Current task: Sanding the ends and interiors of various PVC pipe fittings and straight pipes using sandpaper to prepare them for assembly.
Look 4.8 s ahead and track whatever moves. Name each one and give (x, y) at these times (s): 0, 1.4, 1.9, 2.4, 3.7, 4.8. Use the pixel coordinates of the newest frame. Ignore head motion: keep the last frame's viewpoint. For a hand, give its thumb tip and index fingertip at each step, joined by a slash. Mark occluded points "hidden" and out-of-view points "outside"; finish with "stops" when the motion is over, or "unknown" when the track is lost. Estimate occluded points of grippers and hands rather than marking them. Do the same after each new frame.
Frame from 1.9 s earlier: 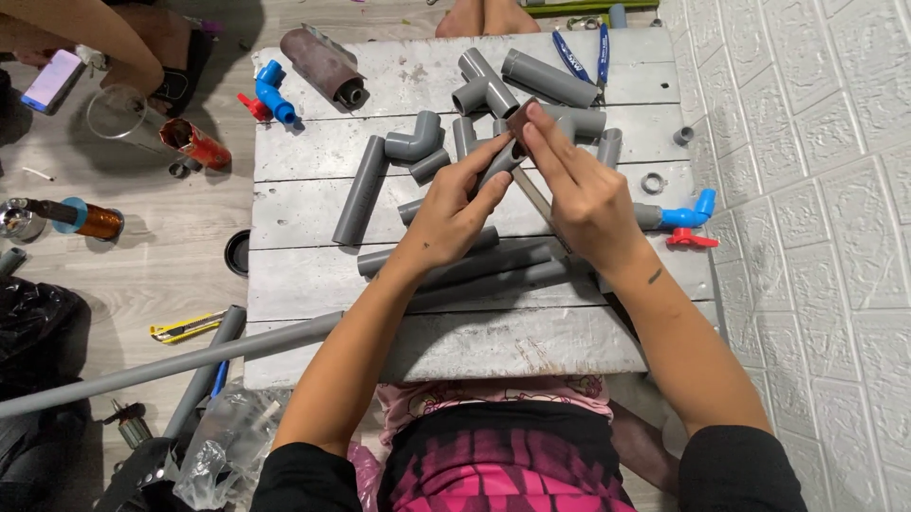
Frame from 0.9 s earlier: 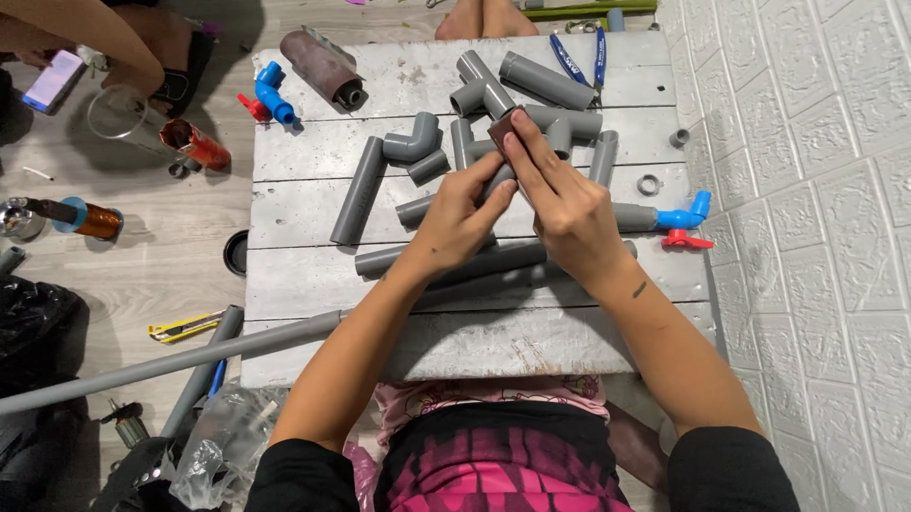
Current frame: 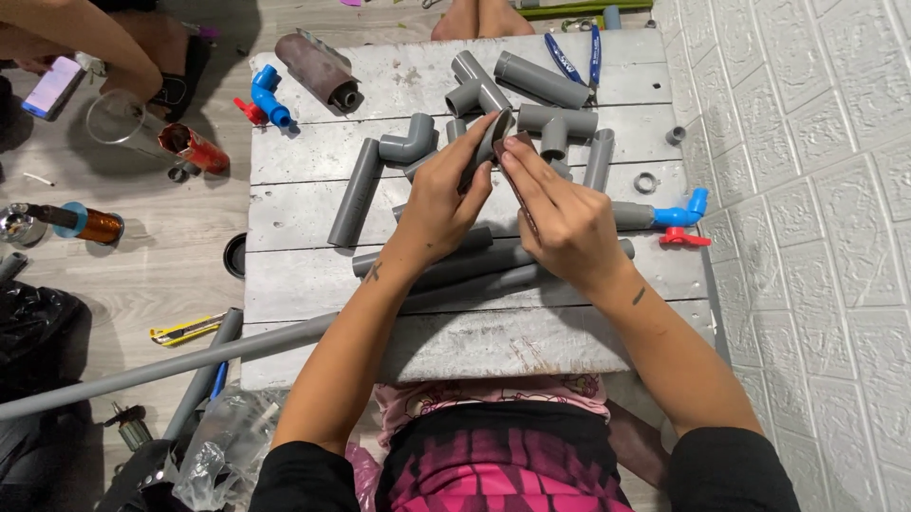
short gray PVC pipe with angled cut end: (487, 145) (496, 156) (499, 157) (501, 162) (499, 163) (491, 157)
folded brown sandpaper piece: (503, 146) (511, 157) (521, 152) (521, 165) (515, 166) (517, 157)
left hand: (487, 167)/(497, 116) (493, 175)/(508, 132) (492, 176)/(508, 133) (496, 179)/(512, 137) (493, 176)/(506, 140) (484, 170)/(498, 136)
right hand: (529, 182)/(500, 146) (534, 169)/(508, 161) (547, 166)/(517, 159) (549, 165)/(518, 164) (538, 172)/(513, 173) (552, 160)/(517, 156)

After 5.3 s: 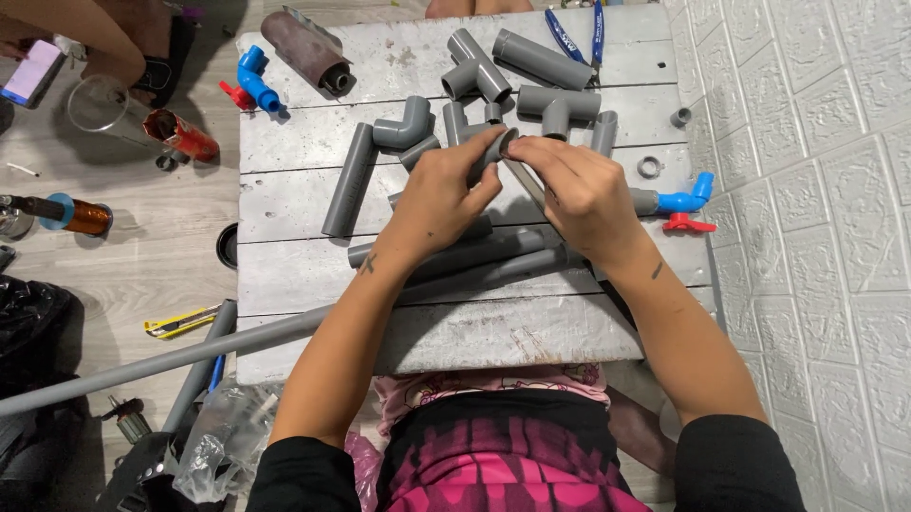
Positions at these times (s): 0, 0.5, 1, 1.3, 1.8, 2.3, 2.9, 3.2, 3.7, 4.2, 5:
folded brown sandpaper piece: (510, 151) (518, 146) (526, 141) (518, 144) (514, 135) (514, 149) (523, 156) (515, 146) (520, 138) (521, 150) (550, 155)
left hand: (489, 166)/(501, 131) (495, 167)/(503, 133) (492, 164)/(502, 129) (496, 167)/(506, 133) (494, 164)/(503, 127) (493, 161)/(504, 119) (500, 158)/(507, 110) (501, 162)/(509, 115) (501, 160)/(507, 118) (500, 175)/(501, 144) (490, 168)/(499, 135)
right hand: (539, 145)/(506, 145) (535, 147)/(506, 148) (554, 140)/(526, 141) (541, 145)/(512, 150) (544, 145)/(510, 147) (551, 141)/(518, 142) (554, 137)/(527, 146) (539, 148)/(516, 152) (549, 138)/(524, 141) (523, 163)/(520, 170) (541, 145)/(537, 143)

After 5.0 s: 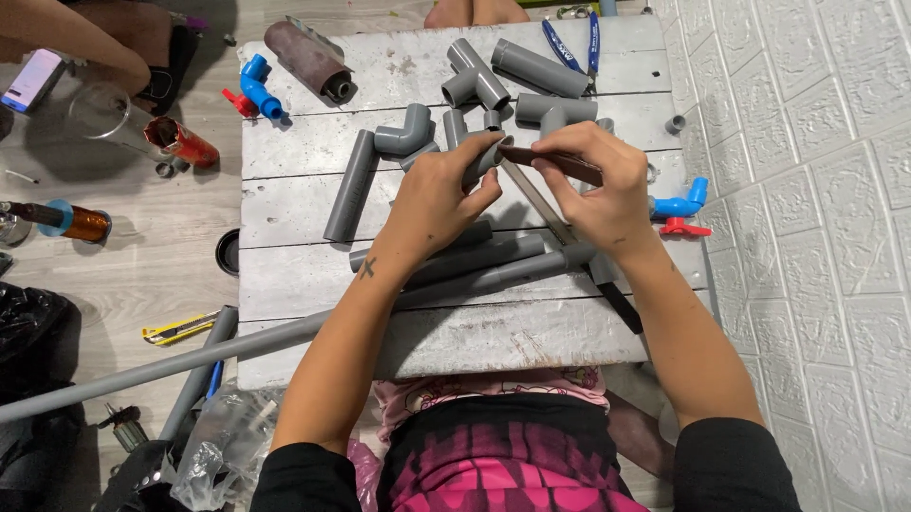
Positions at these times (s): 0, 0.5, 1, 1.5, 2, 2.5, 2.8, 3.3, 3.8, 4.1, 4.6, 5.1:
folded brown sandpaper piece: (548, 161) (544, 164) (532, 173) (530, 175) (525, 175) (520, 159) (523, 156) (527, 135) (484, 139) (493, 132) (483, 144) (486, 143)
left hand: (489, 174)/(498, 142) (494, 171)/(507, 132) (495, 169)/(505, 113) (503, 169)/(502, 112) (502, 169)/(510, 111) (494, 164)/(515, 155) (494, 170)/(513, 156) (490, 162)/(513, 151) (485, 176)/(509, 126) (478, 185)/(510, 153) (473, 183)/(506, 132) (478, 187)/(512, 132)
right hand: (540, 152)/(536, 150) (541, 162)/(541, 149) (528, 167)/(512, 157) (522, 165)/(509, 158) (528, 183)/(511, 155) (516, 178)/(512, 150) (514, 172)/(505, 148) (528, 162)/(511, 136) (505, 172)/(480, 156) (520, 164)/(487, 147) (520, 170)/(488, 159) (520, 169)/(487, 155)

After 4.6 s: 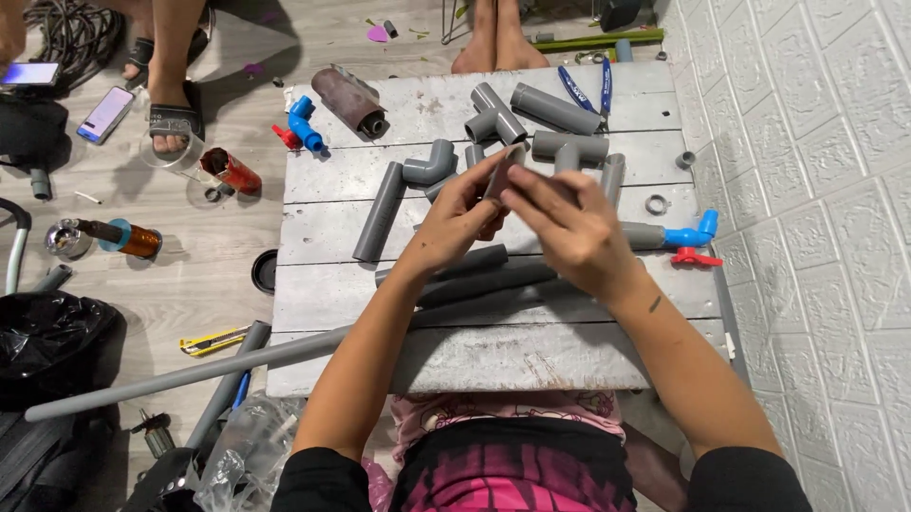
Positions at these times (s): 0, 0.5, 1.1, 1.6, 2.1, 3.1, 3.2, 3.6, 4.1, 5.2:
short gray PVC pipe with angled cut end: (494, 196) (498, 199) (506, 190) (495, 198) (499, 186) (506, 187) (504, 185) (511, 189) (490, 200) (504, 188)
folded brown sandpaper piece: (503, 174) (505, 173) (524, 148) (503, 169) (519, 154) (538, 135) (553, 125) (557, 117) (504, 169) (530, 153)
right hand: (535, 198)/(507, 187) (536, 196)/(506, 184) (549, 188)/(516, 168) (538, 198)/(507, 180) (545, 192)/(514, 170) (564, 177)/(530, 151) (574, 169)/(546, 139) (578, 168)/(551, 136) (546, 195)/(513, 174) (560, 189)/(532, 165)

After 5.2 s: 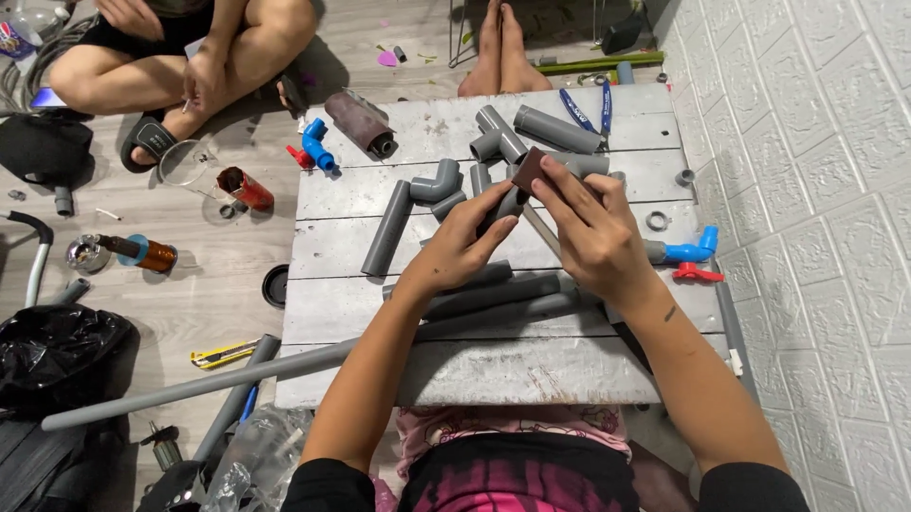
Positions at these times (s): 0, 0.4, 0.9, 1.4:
folded brown sandpaper piece: (530, 171) (539, 275) (547, 298) (560, 321)
right hand: (559, 205)/(532, 182) (575, 265)/(562, 284) (592, 294)/(579, 316) (596, 310)/(592, 338)

